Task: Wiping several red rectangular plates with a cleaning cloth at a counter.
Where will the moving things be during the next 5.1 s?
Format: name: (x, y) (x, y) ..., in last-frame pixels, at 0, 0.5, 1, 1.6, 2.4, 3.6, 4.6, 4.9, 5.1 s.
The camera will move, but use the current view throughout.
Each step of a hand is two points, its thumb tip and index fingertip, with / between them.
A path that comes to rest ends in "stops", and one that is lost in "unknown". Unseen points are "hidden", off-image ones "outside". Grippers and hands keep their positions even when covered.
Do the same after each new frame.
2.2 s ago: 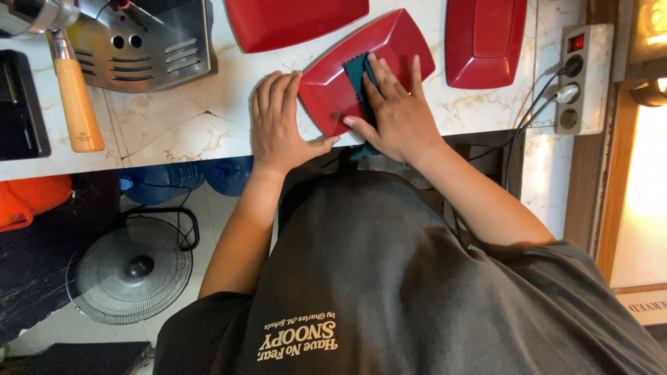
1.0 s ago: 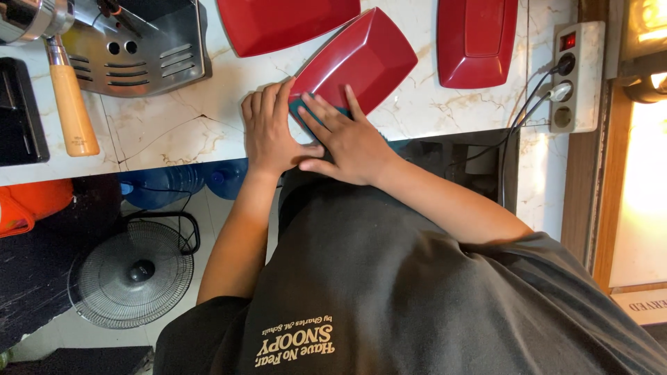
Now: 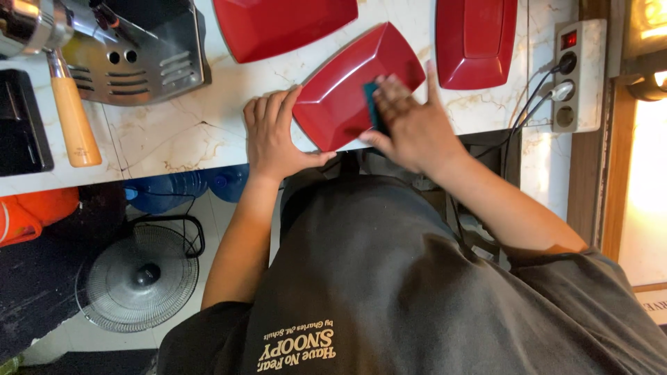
teal cleaning cloth: (379, 110) (388, 122) (383, 115) (402, 106) (330, 128) (353, 122) (384, 103) (392, 110) (392, 116)
right hand: (360, 142)/(375, 92) (305, 129)/(318, 65) (367, 138)/(384, 98) (385, 104)/(404, 56) (295, 162)/(300, 110) (296, 151)/(305, 92) (353, 91)/(372, 38) (372, 107)/(394, 49) (374, 131)/(398, 79)

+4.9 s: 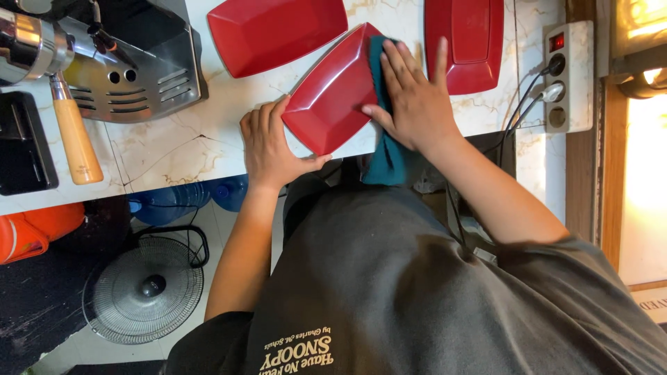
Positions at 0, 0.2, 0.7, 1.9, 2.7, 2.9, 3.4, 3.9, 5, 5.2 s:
red rectangular plate: (343, 90) (345, 89) (345, 88) (344, 92) (339, 118) (345, 121) (324, 117) (316, 99) stops
teal cleaning cloth: (387, 112) (386, 119) (345, 134) (359, 135) (369, 137) (377, 136) (373, 135) (380, 149) (342, 101) (311, 105)
left hand: (326, 157)/(285, 96) (327, 154)/(285, 96) (329, 157)/(284, 98) (324, 159)/(284, 99) (307, 174)/(284, 106) (295, 161)/(300, 130) (283, 143)/(277, 132) (284, 142)/(246, 90) (296, 145)/(258, 87) (297, 144)/(258, 86)
right hand: (366, 111)/(386, 53) (369, 133)/(391, 82) (333, 163)/(338, 126) (334, 134)/(357, 90) (382, 149)/(371, 139) (391, 141)/(379, 135) (398, 121)/(384, 114) (405, 134)/(398, 121) (333, 85)/(333, 48) (306, 101)/(302, 63)

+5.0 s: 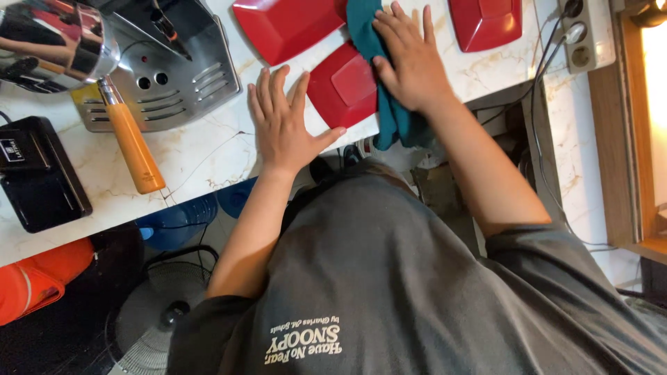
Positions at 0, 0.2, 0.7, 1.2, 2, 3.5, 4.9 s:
teal cleaning cloth: (386, 75) (354, 85) (391, 76) (334, 98) (389, 79) (404, 91) (402, 90)
right hand: (375, 60)/(374, 21) (349, 81)/(342, 41) (380, 51)/(383, 18) (321, 149)/(321, 98) (362, 79)/(379, 30) (388, 59)/(394, 20) (390, 76)/(400, 34)

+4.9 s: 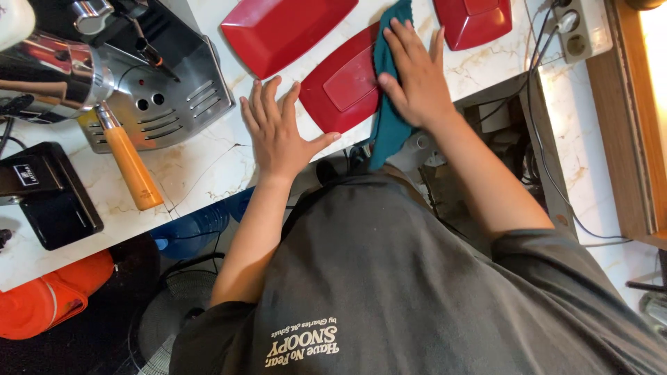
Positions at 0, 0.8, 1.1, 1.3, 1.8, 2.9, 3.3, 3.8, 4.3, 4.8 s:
teal cleaning cloth: (393, 89) (324, 101) (365, 123) (400, 98) (354, 125) (404, 86) (387, 83) (368, 89) (358, 104) (353, 123)
left hand: (338, 134)/(293, 83) (323, 133)/(287, 93) (334, 133)/(293, 80) (335, 134)/(292, 81) (331, 133)/(292, 83) (337, 131)/(289, 84) (337, 133)/(295, 81) (336, 136)/(297, 83) (337, 141)/(303, 85) (328, 140)/(306, 82)
right hand: (379, 75)/(387, 32) (307, 158)/(306, 105) (354, 165)/(354, 117) (386, 115)/(400, 64) (343, 167)/(343, 119) (384, 105)/(405, 54) (354, 71)/(364, 17) (338, 95)/(337, 45) (321, 114)/(326, 62) (354, 167)/(335, 127)

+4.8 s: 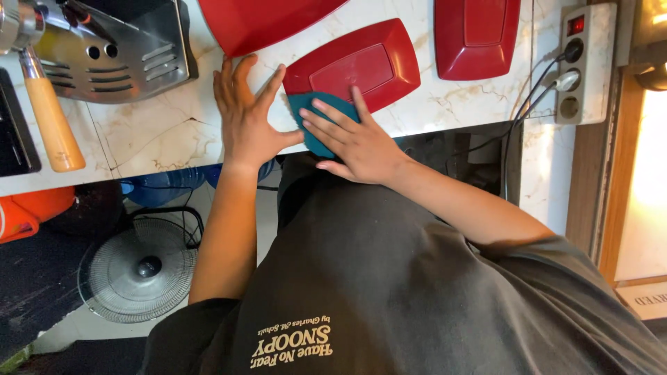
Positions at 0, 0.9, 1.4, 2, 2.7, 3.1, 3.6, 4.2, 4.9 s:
red rectangular plate: (351, 74) (347, 62) (344, 61) (348, 69) (345, 64) (345, 62) (341, 65) (342, 72) (343, 66)
teal cleaning cloth: (325, 123) (342, 126) (391, 88) (334, 111) (373, 105) (329, 115) (335, 110) (362, 90) (338, 108)
left hand: (299, 132)/(284, 68) (314, 125)/(276, 63) (312, 127)/(276, 63) (305, 128)/(279, 67) (309, 128)/(276, 64) (301, 128)/(275, 62) (302, 129)/(274, 66) (307, 132)/(276, 68) (299, 124)/(272, 67)
right hand: (316, 168)/(306, 122) (329, 164)/(324, 118) (356, 62)/(377, 4) (288, 118)/(296, 63) (338, 121)/(369, 63) (295, 147)/(296, 95) (292, 105)/(310, 42) (348, 79)/(351, 63) (277, 130)/(280, 72)

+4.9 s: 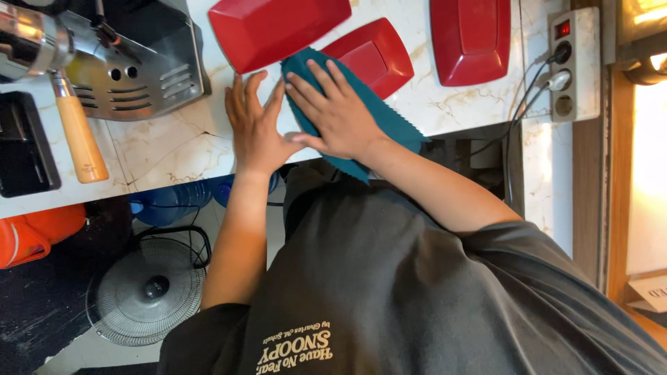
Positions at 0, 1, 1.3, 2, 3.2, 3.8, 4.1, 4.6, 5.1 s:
red rectangular plate: (348, 75) (346, 81) (345, 83) (347, 82) (350, 84) (357, 87) (355, 84) stops
teal cleaning cloth: (346, 115) (359, 112) (401, 87) (399, 84) (371, 112) (356, 121) (352, 131) (394, 109) (354, 126)
left hand: (307, 132)/(282, 79) (313, 139)/(281, 80) (312, 140)/(281, 79) (315, 140)/(283, 79) (319, 145)/(286, 84) (312, 142)/(287, 99) (308, 140)/(284, 99) (318, 145)/(288, 87) (309, 146)/(288, 88)
right hand: (289, 137)/(290, 83) (300, 117)/(298, 72) (355, 64)/(354, 30) (361, 69)/(356, 37) (322, 90)/(324, 54) (308, 143)/(296, 112) (314, 154)/(301, 122) (366, 81)/(371, 39) (314, 115)/(304, 81)

